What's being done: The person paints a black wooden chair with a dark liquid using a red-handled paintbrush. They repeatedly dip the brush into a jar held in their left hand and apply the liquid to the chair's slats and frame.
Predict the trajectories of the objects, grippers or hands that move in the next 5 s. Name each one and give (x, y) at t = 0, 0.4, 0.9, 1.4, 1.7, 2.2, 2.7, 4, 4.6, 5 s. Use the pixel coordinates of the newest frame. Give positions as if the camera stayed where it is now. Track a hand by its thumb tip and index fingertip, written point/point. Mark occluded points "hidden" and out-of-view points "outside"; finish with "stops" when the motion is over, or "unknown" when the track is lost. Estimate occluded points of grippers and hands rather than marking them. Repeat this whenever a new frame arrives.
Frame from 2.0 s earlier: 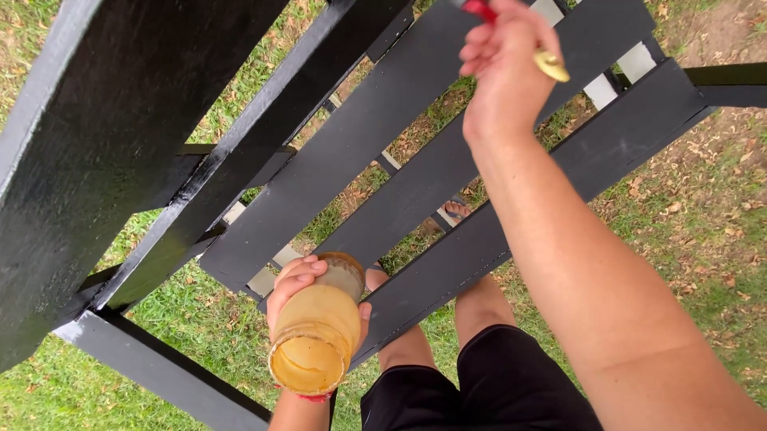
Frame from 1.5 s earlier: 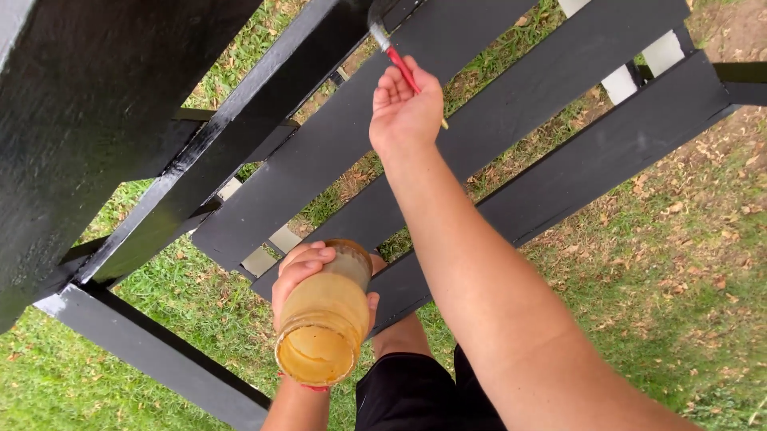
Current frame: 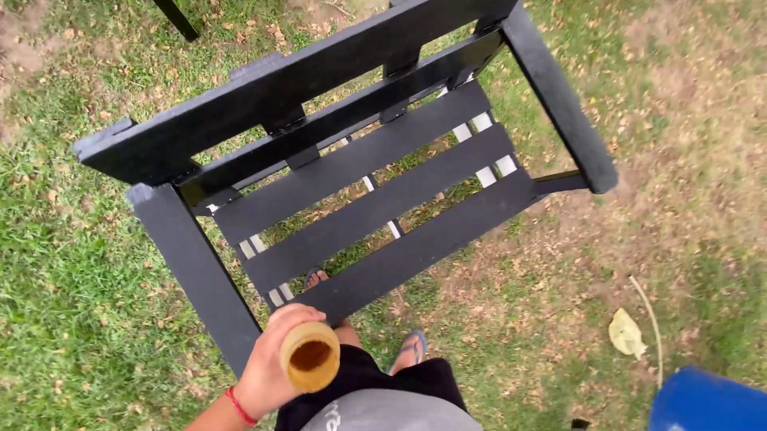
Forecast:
yellowish glass jar: (309, 353) (387, 423) outside outside outside outside outside outside (593, 362) (544, 234)
red-handled paintbrush: hidden hidden hidden outside outside outside outside outside outside (708, 323)
left hand: (334, 365)/(321, 318) outside/(398, 395) outside outside outside outside outside outside (592, 342)/(578, 312) (546, 220)/(533, 191)

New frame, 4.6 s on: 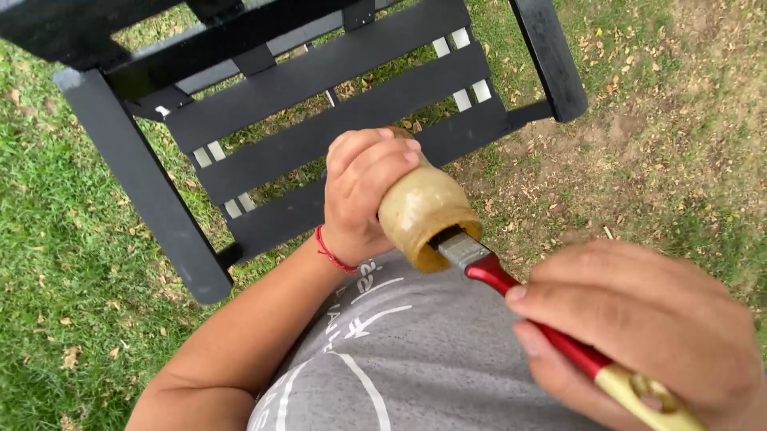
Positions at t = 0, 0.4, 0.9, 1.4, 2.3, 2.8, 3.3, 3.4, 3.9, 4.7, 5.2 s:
yellowish glass jar: (425, 211) (395, 81) (421, 33) outside (388, 54) (392, 48) (393, 54) (393, 55) (383, 60) (379, 66) (382, 72)
red-handled paintbrush: (533, 314) (477, 133) (513, 41) outside outside (464, 5) (388, 31) (406, 13) (412, 4) (397, 1) (438, 3)
left hand: (430, 193)/(416, 160) (403, 68)/(390, 33) (429, 20)/outside outside (407, 65)/(382, 32) (409, 59)/(387, 27) (410, 63)/(387, 33) (410, 66)/(387, 35) (400, 69)/(376, 38) (397, 72)/(372, 47) (399, 79)/(375, 50)
right hand: (517, 336)/(508, 303) (457, 153)/(453, 128) (490, 57)/(484, 37) outside (475, 10)/(475, 4) (467, 18)/(466, 10) (397, 37)/(393, 28) (412, 25)/(412, 14) (418, 20)/(418, 9) (402, 17)/(403, 9) (493, 3)/outside

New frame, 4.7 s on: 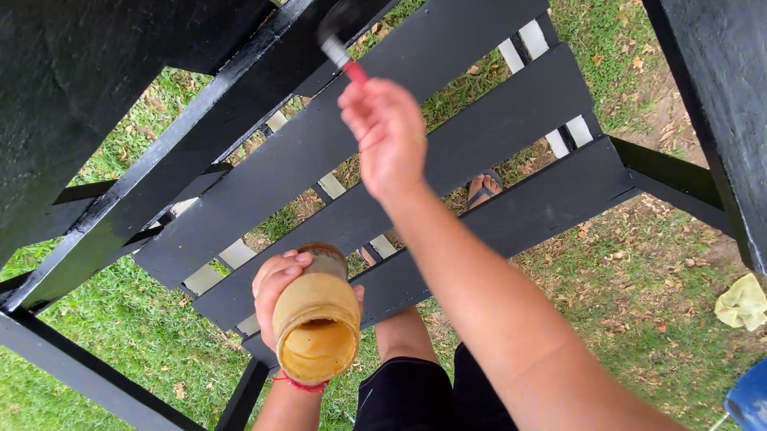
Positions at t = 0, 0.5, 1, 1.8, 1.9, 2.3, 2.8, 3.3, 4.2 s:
yellowish glass jar: (316, 315) (326, 320) (333, 310) (311, 336) (312, 338) (287, 359) (245, 403) outside outside
red-handled paintbrush: (355, 73) (449, 35) outside (377, 89) (360, 98) (296, 134) (445, 47) (186, 254) (305, 232)
left hand: (361, 291)/(297, 270) (370, 295)/(305, 272) (379, 287)/(315, 262) (355, 312)/(291, 292) (356, 313)/(291, 295) (330, 333)/(266, 321) (283, 374)/(222, 370) (222, 421)/(166, 419) outside
right hand: (373, 99)/(371, 87) outside (548, 21)/(547, 13) outside unknown

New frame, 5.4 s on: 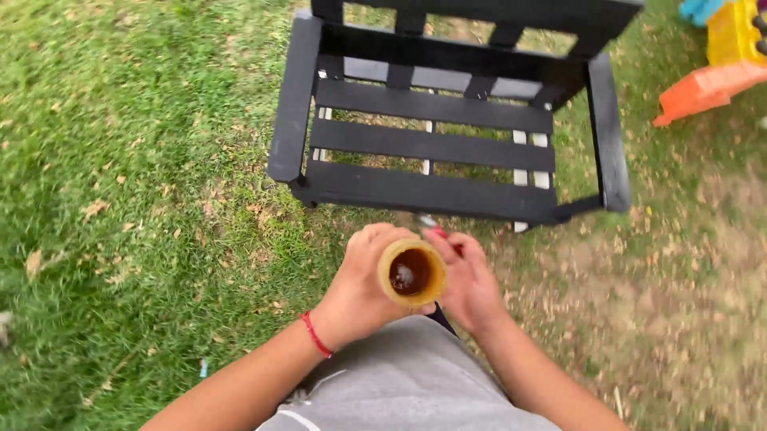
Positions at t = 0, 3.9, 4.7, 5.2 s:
yellowish glass jar: (411, 272) (488, 390) (380, 372) (251, 377)
red-handled paintbrush: (441, 235) (432, 342) (338, 291) (373, 289)
left hand: (439, 315)/(421, 245) outside outside/(350, 336) (286, 413)/(275, 340)
right hand: (467, 245)/(454, 244) (496, 372)/(461, 352) (385, 320)/(368, 314) (403, 308)/(388, 278)

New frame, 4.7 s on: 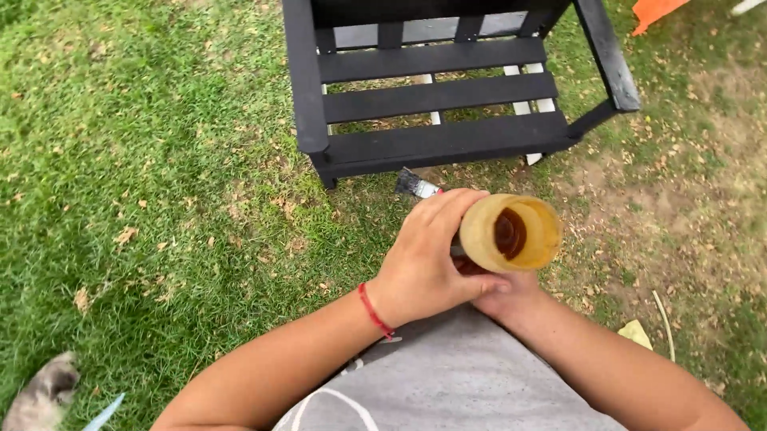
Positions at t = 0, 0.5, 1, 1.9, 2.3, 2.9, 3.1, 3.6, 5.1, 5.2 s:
yellowish glass jar: (503, 235) (401, 257) (248, 322) (261, 290) (213, 313) (290, 264) (363, 221) (514, 145) (573, 103) (564, 112)
red-handled paintbrush: (434, 193) (454, 196) (639, 325) (614, 317) (575, 286) (593, 278) (608, 261) (659, 165) (661, 164) (662, 159)
left hand: (497, 288)/(485, 192) (441, 277)/(413, 222) (291, 332)/(259, 296) (306, 285)/(255, 255) (267, 296)/(213, 279) (334, 252)/(277, 227) (400, 220)/(348, 188) (541, 139)/(495, 115) (598, 106)/(565, 78) (591, 113)/(555, 87)
right hand: (486, 204)/(466, 206) (490, 200)/(463, 185) (628, 324)/(629, 323) (607, 319)/(602, 314) (570, 289)/(563, 284) (587, 281)/(582, 274) (605, 259)/(602, 256) (654, 167)/(647, 169) stops

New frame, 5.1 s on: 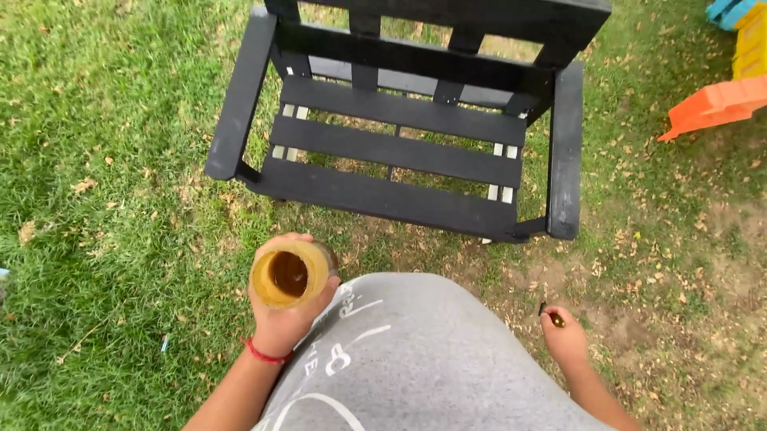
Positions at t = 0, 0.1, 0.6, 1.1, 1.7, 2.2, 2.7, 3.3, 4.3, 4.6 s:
yellowish glass jar: (292, 272) (291, 274) (293, 277) (353, 271) (355, 275) (348, 267) (351, 267) (354, 261) (354, 225) (342, 206)
red-handled paintbrush: (551, 315) (554, 310) (535, 276) (585, 327) (461, 334) (452, 312) (449, 316) (427, 297) (474, 186) (454, 230)
left hand: (333, 279)/(296, 241) (337, 280)/(293, 243) (339, 281)/(293, 248) (367, 269)/(334, 231) (362, 266)/(328, 233) (348, 255)/(319, 226) (346, 253)/(323, 226) (343, 245)/(327, 221) (353, 212)/(327, 191) (339, 194)/(313, 170)
right hand: (545, 319)/(540, 317) (542, 315)/(541, 311) (534, 283)/(532, 276) (665, 345)/(645, 364) (431, 343)/(444, 314) (426, 326)/(441, 293) (417, 320)/(430, 298) (395, 308)/(408, 293) (499, 158)/(503, 175) (453, 238)/(455, 224)

